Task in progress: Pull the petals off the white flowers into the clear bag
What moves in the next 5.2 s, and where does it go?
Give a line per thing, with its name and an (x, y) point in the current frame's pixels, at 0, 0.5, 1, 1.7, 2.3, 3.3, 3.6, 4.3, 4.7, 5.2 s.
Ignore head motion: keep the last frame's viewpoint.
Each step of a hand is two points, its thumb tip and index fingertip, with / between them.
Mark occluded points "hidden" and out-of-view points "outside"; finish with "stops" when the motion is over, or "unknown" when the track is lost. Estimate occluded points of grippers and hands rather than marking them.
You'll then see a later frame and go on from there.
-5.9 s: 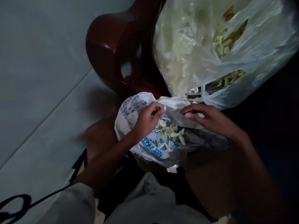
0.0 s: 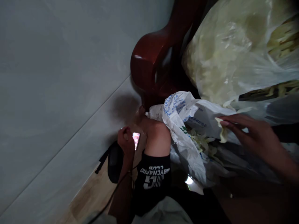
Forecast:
white flower with layered petals: (222, 129) (225, 132) (226, 137) (225, 127) (223, 131) (216, 126) (215, 128) (216, 125) (220, 125) (217, 125)
right hand: (225, 125)/(218, 120) (230, 127)/(222, 120) (230, 125)/(225, 122) (225, 124)/(221, 120) (225, 128)/(223, 123) (221, 124)/(215, 123) (221, 127)/(214, 125) (224, 123)/(220, 119) (227, 123)/(221, 119) (226, 121)/(218, 121)

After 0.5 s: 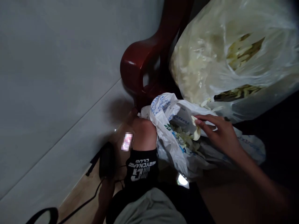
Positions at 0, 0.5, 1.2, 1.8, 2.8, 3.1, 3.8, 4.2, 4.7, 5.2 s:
white flower with layered petals: (196, 128) (195, 130) (196, 123) (195, 126) (191, 123) (190, 124) (189, 122) (192, 122) (190, 121) (185, 114)
right hand: (199, 123)/(194, 118) (197, 121)/(195, 118) (196, 121)/(194, 117) (196, 124)/(195, 120) (194, 121)/(190, 120) (193, 123)/(189, 122) (194, 119)/(192, 117) (196, 119)/(193, 116) (195, 118)/(191, 119) (234, 112)/(231, 114)

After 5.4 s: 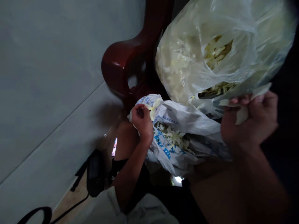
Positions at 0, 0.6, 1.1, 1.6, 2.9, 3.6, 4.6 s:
white flower with layered petals: (151, 111) (175, 117) (182, 119) (179, 120) (175, 120) (180, 124) (157, 112)
left hand: (149, 108)/(147, 108) (175, 116)/(174, 113) (178, 116)/(178, 111) (178, 118)/(177, 109) (174, 116)/(170, 111) (176, 115)/(178, 114) (155, 109)/(146, 105)
right hand: (239, 101)/(241, 103) (180, 123)/(178, 119) (180, 120)/(180, 117) (181, 118)/(180, 117) (185, 122)/(182, 118) (178, 124)/(180, 119) (216, 111)/(209, 105)

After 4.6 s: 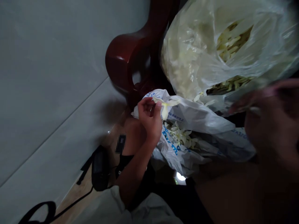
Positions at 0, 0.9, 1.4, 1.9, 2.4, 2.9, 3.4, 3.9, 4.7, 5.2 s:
white flower with layered petals: (164, 108) (193, 119) (195, 118) (192, 115) (183, 117) (183, 116) (184, 115) (154, 102) (178, 109) (182, 115)
left hand: (162, 104)/(153, 100) (188, 114)/(188, 109) (197, 121)/(191, 110) (192, 118)/(190, 109) (182, 114)/(178, 111) (182, 112)/(181, 107) (182, 113)/(183, 107) (152, 101)/(151, 99) (177, 111)/(176, 111) (180, 111)/(178, 112)
right hand: (234, 107)/(226, 100) (191, 121)/(190, 117) (196, 118)/(193, 118) (197, 116)/(194, 118) (186, 115)/(183, 113) (186, 114)/(185, 111) (189, 112)/(185, 111) (281, 87)/(288, 91) (186, 116)/(180, 107) (189, 114)/(185, 109)

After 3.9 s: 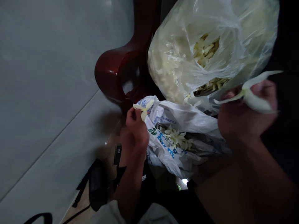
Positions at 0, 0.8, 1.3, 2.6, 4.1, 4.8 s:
white flower with layered petals: (144, 110) (165, 115) (170, 120) (170, 119) (175, 121) (185, 123)
left hand: (141, 109)/(141, 107) (166, 116)/(165, 116) (168, 116)/(167, 117) (169, 117)/(169, 117) (172, 121)/(171, 119) (187, 121)/(181, 118)
right hand: (243, 88)/(247, 92) (173, 121)/(167, 113) (176, 118)/(172, 114) (173, 118)/(170, 116) (174, 123)/(174, 121) (187, 120)/(182, 120)

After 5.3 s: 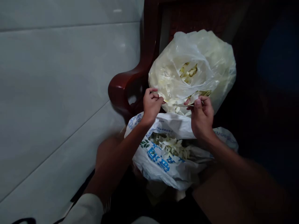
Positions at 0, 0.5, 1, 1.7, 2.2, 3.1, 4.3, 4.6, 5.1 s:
white flower with layered petals: (164, 101) (163, 100) (173, 120) (178, 120) (177, 116) (176, 115) (176, 113) (170, 111) (173, 115)
left hand: (162, 98)/(158, 91) (163, 95)/(161, 91) (170, 116)/(171, 109) (178, 116)/(177, 114) (175, 113)/(174, 110) (175, 113)/(176, 109) (175, 113)/(176, 108) (168, 110)/(166, 104) (173, 111)/(175, 113)
right hand: (199, 100)/(197, 101) (174, 130)/(172, 129) (178, 119)/(176, 119) (178, 118)/(177, 120) (175, 115)/(175, 116) (175, 115)/(175, 116) (177, 114)/(177, 117) (178, 111)/(177, 113) (174, 113)/(173, 110)

